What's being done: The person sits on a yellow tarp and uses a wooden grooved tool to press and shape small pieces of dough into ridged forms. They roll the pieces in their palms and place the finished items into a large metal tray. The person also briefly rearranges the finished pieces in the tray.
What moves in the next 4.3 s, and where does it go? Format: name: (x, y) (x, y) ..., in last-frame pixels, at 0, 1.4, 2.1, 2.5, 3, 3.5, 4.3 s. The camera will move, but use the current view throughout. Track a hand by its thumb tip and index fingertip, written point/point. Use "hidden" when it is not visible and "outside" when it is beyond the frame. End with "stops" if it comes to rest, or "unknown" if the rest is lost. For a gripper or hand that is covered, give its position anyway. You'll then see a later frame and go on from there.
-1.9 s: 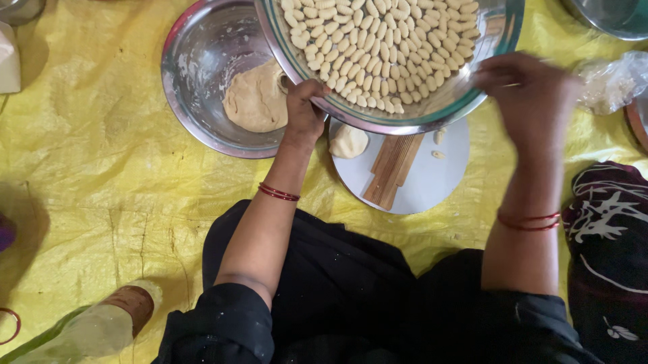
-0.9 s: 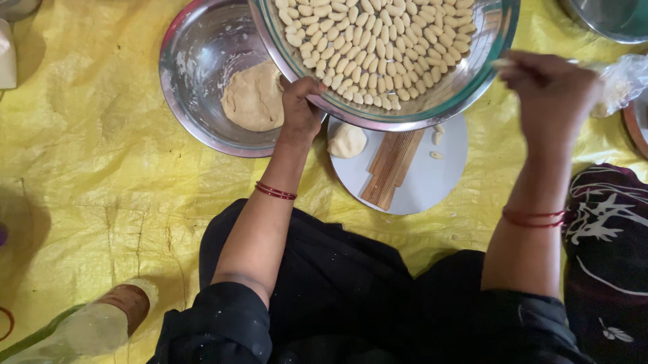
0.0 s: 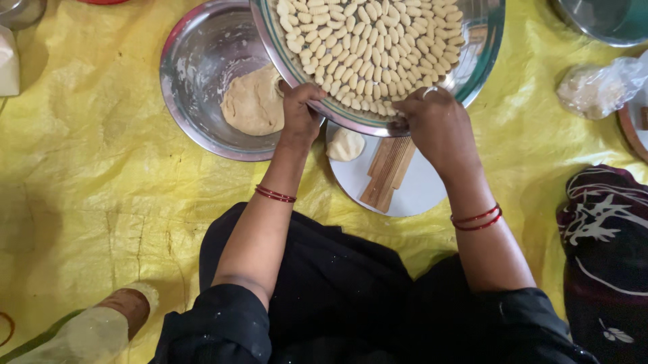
small ridged dough piece: hidden (428, 92) (414, 103) (409, 103) hidden hidden hidden
left hand: (313, 89)/(313, 90) (313, 93)/(313, 90) (318, 96)/(315, 70) (318, 93)/(315, 71) (317, 94)/(318, 95) (318, 89)/(313, 81) (318, 90)/(315, 79)
right hand: (410, 110)/(398, 105) (426, 99)/(429, 85) (417, 103)/(418, 97) (413, 110)/(412, 99) (417, 110)/(412, 96) (420, 100)/(421, 99) (414, 102)/(419, 102)

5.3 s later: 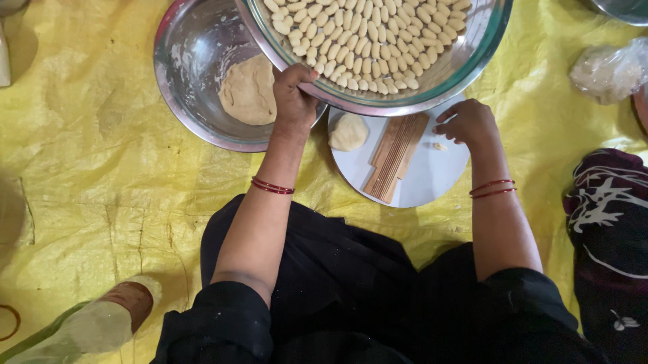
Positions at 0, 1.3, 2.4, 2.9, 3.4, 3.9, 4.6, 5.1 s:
large steel tray of shaped dough pieces: (373, 10) (380, 14) (382, 14) (373, 10) (376, 11) (385, 18) (387, 21) (376, 22)
small ridged dough piece: (435, 130) (487, 62) hidden hidden hidden hidden hidden hidden
small ridged dough piece: (438, 147) (438, 147) (438, 147) (437, 151) (469, 124) (441, 87) (427, 94) hidden
left hand: (308, 71)/(303, 44) (311, 78)/(308, 64) (314, 74)/(313, 67) (311, 73)/(307, 50) (312, 77)/(305, 48) (314, 77)/(317, 65) (320, 78)/(316, 44) (319, 86)/(319, 53)
right hand: (435, 133)/(442, 126) (503, 59)/(498, 55) (500, 80)/(493, 75) (436, 149)/(435, 134) (467, 130)/(466, 121) (448, 87)/(448, 82) (489, 66)/(466, 65) (448, 92)/(441, 88)

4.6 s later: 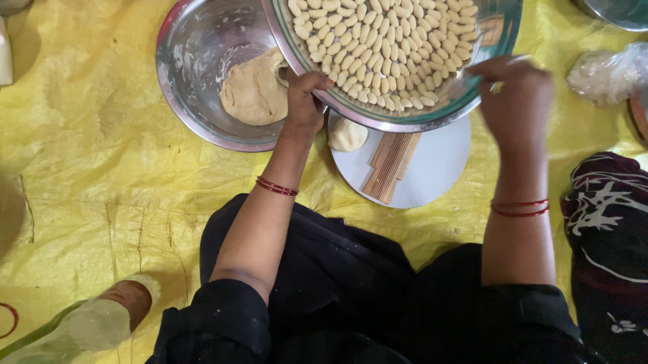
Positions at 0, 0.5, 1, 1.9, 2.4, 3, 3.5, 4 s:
large steel tray of shaped dough pieces: (392, 24) (380, 24) (422, 12) outside outside stops
grooved wooden tool: (391, 163) (391, 163) (391, 163) (391, 163) (391, 163) (391, 163) (433, 156) (425, 149)
left hand: (323, 79)/(320, 45) (323, 88)/(322, 55) (332, 74)/(316, 21) (323, 60)/(324, 29) (337, 67)/(354, 52) (380, 152)/(383, 119) (367, 179)/(371, 150) (368, 162)/(378, 134)
right hand: (493, 70)/(469, 68) (450, 94)/(442, 91) (454, 88)/(454, 77) (445, 47)/(434, 45) (409, 168)/(409, 143) (398, 221)/(390, 185) (399, 201)/(411, 160) (395, 176)/(421, 142)

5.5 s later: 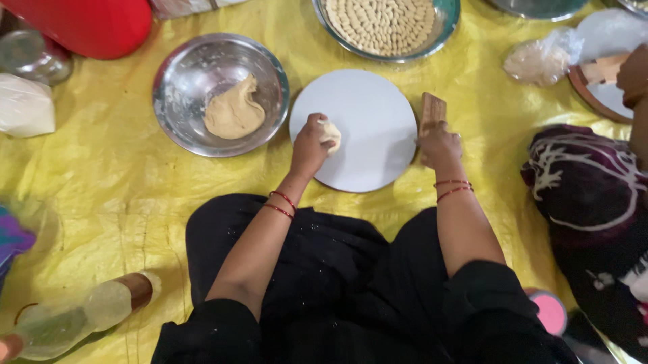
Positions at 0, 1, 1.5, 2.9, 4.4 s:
small ball of dough: (327, 135) (332, 138) (334, 139) (336, 142) (302, 123)
left hand: (335, 145)/(324, 123) (332, 146)/(330, 127) (325, 134)/(324, 124) (327, 137)/(327, 95) (299, 117)/(298, 98)
right hand: (416, 145)/(435, 126) (342, 137)/(335, 128) (344, 139)/(337, 115) (339, 139)/(340, 128) (311, 123)/(321, 122)

